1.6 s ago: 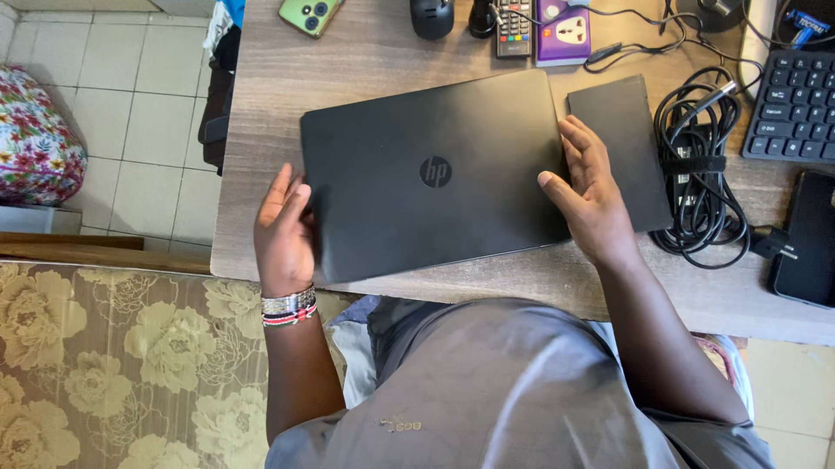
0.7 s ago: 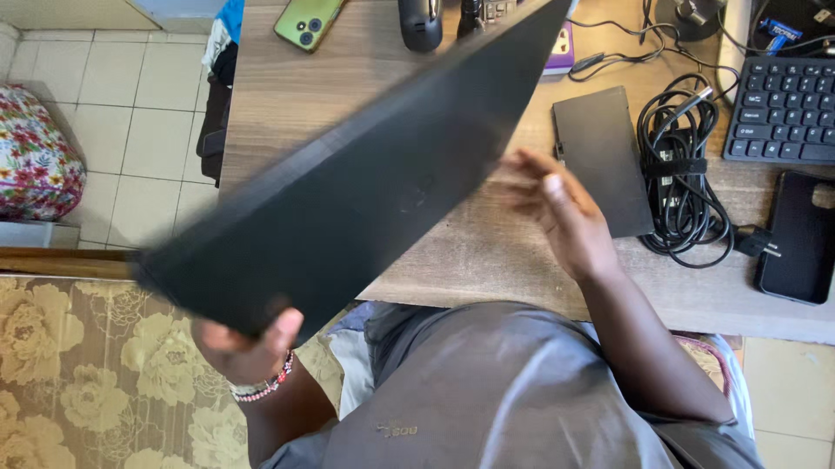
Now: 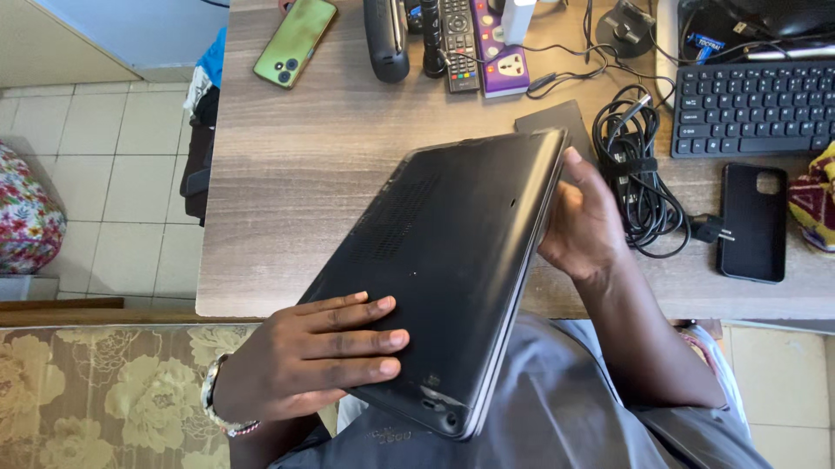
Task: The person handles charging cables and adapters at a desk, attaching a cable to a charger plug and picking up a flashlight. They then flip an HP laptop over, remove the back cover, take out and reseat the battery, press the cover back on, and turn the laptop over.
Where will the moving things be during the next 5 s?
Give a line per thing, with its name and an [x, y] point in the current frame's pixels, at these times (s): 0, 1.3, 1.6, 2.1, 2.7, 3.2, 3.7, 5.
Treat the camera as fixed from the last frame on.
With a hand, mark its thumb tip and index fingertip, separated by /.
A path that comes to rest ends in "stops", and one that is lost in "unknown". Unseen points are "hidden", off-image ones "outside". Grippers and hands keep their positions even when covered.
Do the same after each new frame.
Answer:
black HP laptop: [437, 274] [407, 214] [417, 214] [420, 219] [406, 217] [425, 216] [417, 214] [417, 214]
black vented laptop back cover: [431, 274] [408, 221] [418, 221] [421, 228] [407, 225] [426, 223] [419, 218] [431, 220]
left hand: [363, 393]/[399, 363] [288, 237]/[279, 207] [314, 232]/[295, 208] [333, 229]/[302, 200] [331, 211]/[292, 185] [350, 222]/[307, 196] [411, 204]/[388, 159] [417, 166]/[404, 153]
right hand: [571, 156]/[520, 164] [516, 232]/[490, 236] [515, 246]/[490, 250] [527, 265]/[532, 275] [500, 280]/[537, 278] [521, 272]/[565, 276] [424, 301]/[413, 225] [425, 307]/[399, 262]

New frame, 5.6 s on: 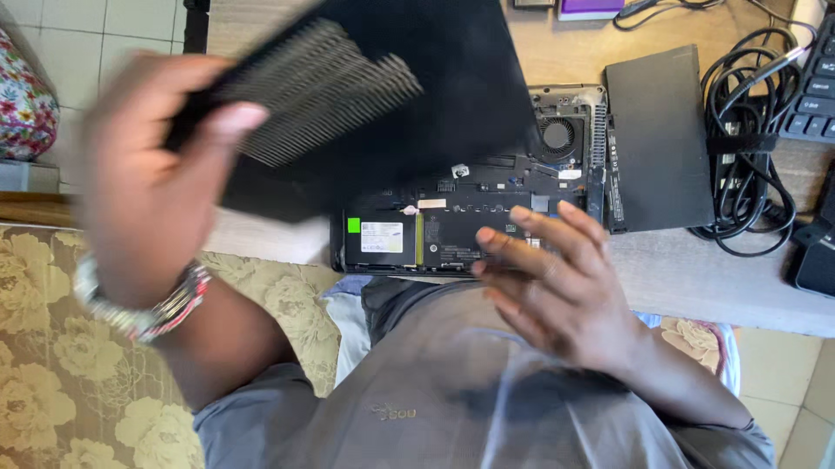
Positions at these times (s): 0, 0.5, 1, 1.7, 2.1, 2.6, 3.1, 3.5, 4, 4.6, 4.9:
black vented laptop back cover: [365, 91] [294, 73] [295, 90] [286, 97] [334, 105] [377, 67] [214, 49] [233, 53] [289, 50] [290, 31] [342, 26]
left hand: [256, 122]/[232, 90] [274, 123]/[277, 110] [292, 145]/[293, 131] [285, 150]/[284, 134] [328, 166]/[330, 160] [249, 163]/[202, 125] [218, 140]/[216, 115] [245, 118]/[241, 100] [281, 87]/[286, 91] [288, 111]/[242, 73] [333, 124]/[322, 99]
right hand: [493, 299]/[480, 268] [507, 246]/[500, 218] [485, 155]/[462, 113] [502, 154]/[496, 112] [506, 124]/[471, 112] [539, 103]/[515, 67] [565, 115]/[545, 84] [500, 232]/[491, 187] [478, 278]/[464, 233] [525, 271]/[514, 231] [587, 276]/[581, 237]

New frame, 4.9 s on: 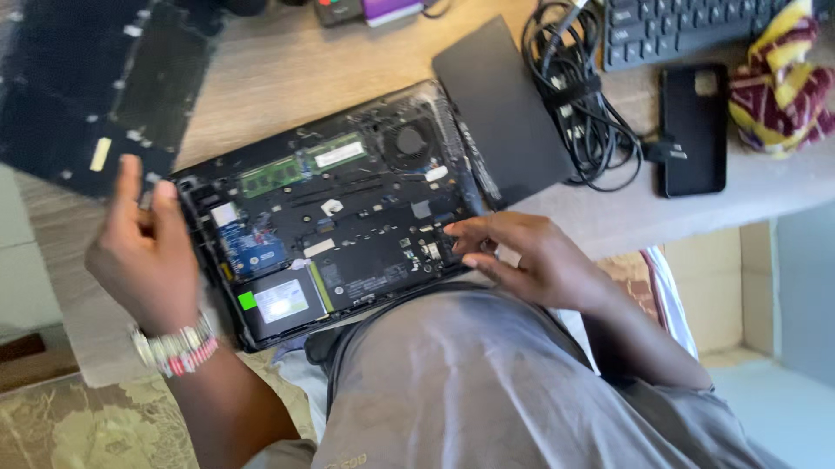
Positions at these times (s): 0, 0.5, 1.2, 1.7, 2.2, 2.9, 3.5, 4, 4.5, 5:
black vented laptop back cover: [104, 85] [82, 140] stops
flat black laptop battery: [502, 115] [502, 115] [502, 115] [510, 91] [427, 194] [327, 177] [352, 292] [372, 206] [401, 232] [394, 240]
left hand: [159, 189]/[135, 167] [479, 261]/[485, 221] [474, 269]/[480, 235] [467, 255]/[469, 231] [303, 223]/[297, 187] [354, 224]/[355, 201] [360, 285]/[358, 271] [352, 262]/[369, 243] [296, 272]/[291, 221] [308, 281]/[284, 224]
right hand: [470, 260]/[452, 224] [543, 212]/[530, 219] [526, 208]/[512, 178] [562, 178]/[562, 180] [507, 143]/[534, 132] [433, 204]/[419, 178] [448, 231]/[429, 178] [491, 197]/[488, 188] [506, 174]/[498, 151] [505, 187]/[507, 175]

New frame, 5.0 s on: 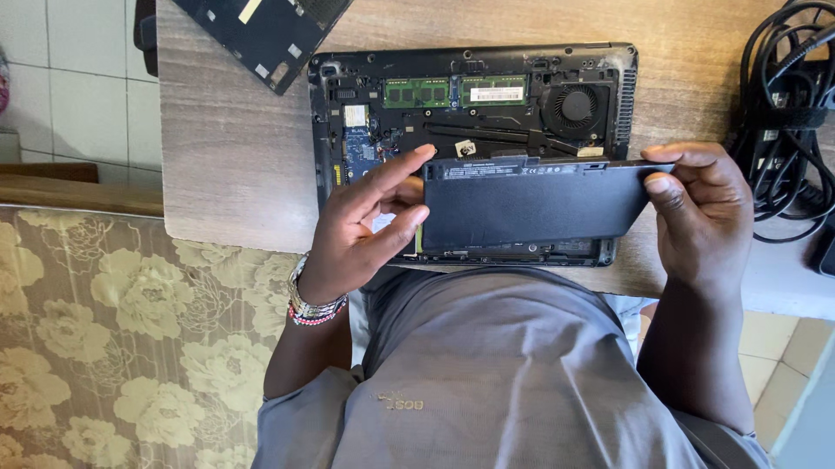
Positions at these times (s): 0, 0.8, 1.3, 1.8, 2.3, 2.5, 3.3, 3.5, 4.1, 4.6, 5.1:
flat black laptop battery: [535, 203] [517, 205] [523, 214] [520, 215] [518, 214] [518, 217] [518, 221] [503, 210] [514, 210] stops
left hand: [423, 216]/[423, 149] [429, 183]/[431, 147] [442, 192]/[435, 164] [441, 198]/[439, 160] [456, 204]/[447, 165] [481, 222]/[481, 174] [487, 225]/[480, 177] [479, 232]/[470, 181] [465, 234]/[458, 194] [467, 224]/[461, 192] [463, 212]/[455, 192]
right hand: [651, 182]/[659, 169] [606, 184]/[616, 164] [608, 197]/[618, 181] [612, 205]/[619, 192] [598, 203]/[606, 194] [595, 203]/[602, 194] [579, 213]/[585, 188] [514, 235]/[510, 193] [483, 240]/[480, 187] [551, 247]/[558, 200] [569, 225]/[583, 183]

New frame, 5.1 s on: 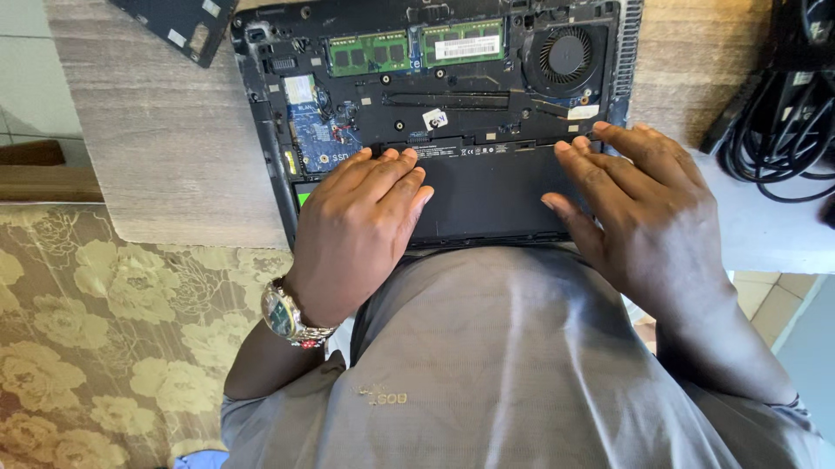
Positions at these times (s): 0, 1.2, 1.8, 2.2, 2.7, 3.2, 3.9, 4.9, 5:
black vented laptop back cover: [176, 23] [176, 23] [176, 23] [176, 23] [176, 23] outside outside [488, 182] [473, 179]
flat black laptop battery: [488, 193] [501, 200] [480, 184] [475, 188] [467, 189] [465, 187] [465, 187] hidden hidden
left hand: [427, 195]/[417, 171] [462, 225]/[460, 180] [405, 192]/[405, 152] [396, 177]/[397, 141] [382, 180]/[390, 148] outside outside [309, 235]/[326, 227] [296, 235]/[317, 222]
right hand: [552, 201]/[567, 151] [568, 200]/[580, 159] [543, 202]/[552, 157] [496, 199]/[501, 150] [520, 196]/[521, 159] [483, 216]/[470, 188] [465, 234]/[444, 208] [681, 78]/outside [659, 75]/outside

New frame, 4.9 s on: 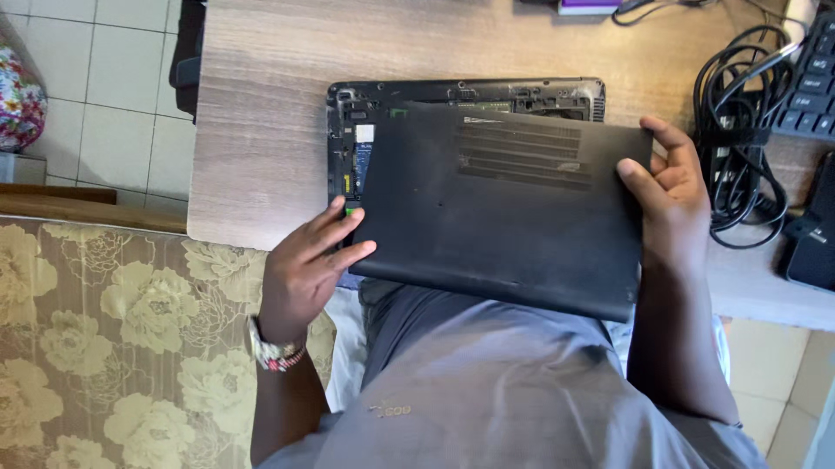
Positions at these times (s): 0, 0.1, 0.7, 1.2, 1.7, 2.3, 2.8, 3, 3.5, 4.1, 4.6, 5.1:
black vented laptop back cover: [498, 208] [488, 207] [475, 198] [480, 198] [489, 194] [482, 183] [492, 184] [480, 193] [460, 198] [465, 186] stops
left hand: [356, 254]/[373, 244] [344, 255]/[366, 242] [347, 263]/[370, 250] [419, 230]/[414, 192] [487, 178]/[466, 111] [483, 177]/[468, 109] [480, 176]/[468, 107] [480, 175]/[466, 108] [476, 177]/[467, 112] [463, 223]/[440, 148] stops
right hand: [624, 168]/[644, 118] [610, 166]/[638, 114] [583, 150]/[615, 104] [567, 158]/[596, 122] [483, 290]/[485, 215] [482, 286]/[484, 212] [488, 286]/[486, 211] [484, 288]/[485, 213] [487, 292]/[480, 225] [476, 294]/[481, 219] [475, 293]/[479, 218] [465, 290]/[466, 213]

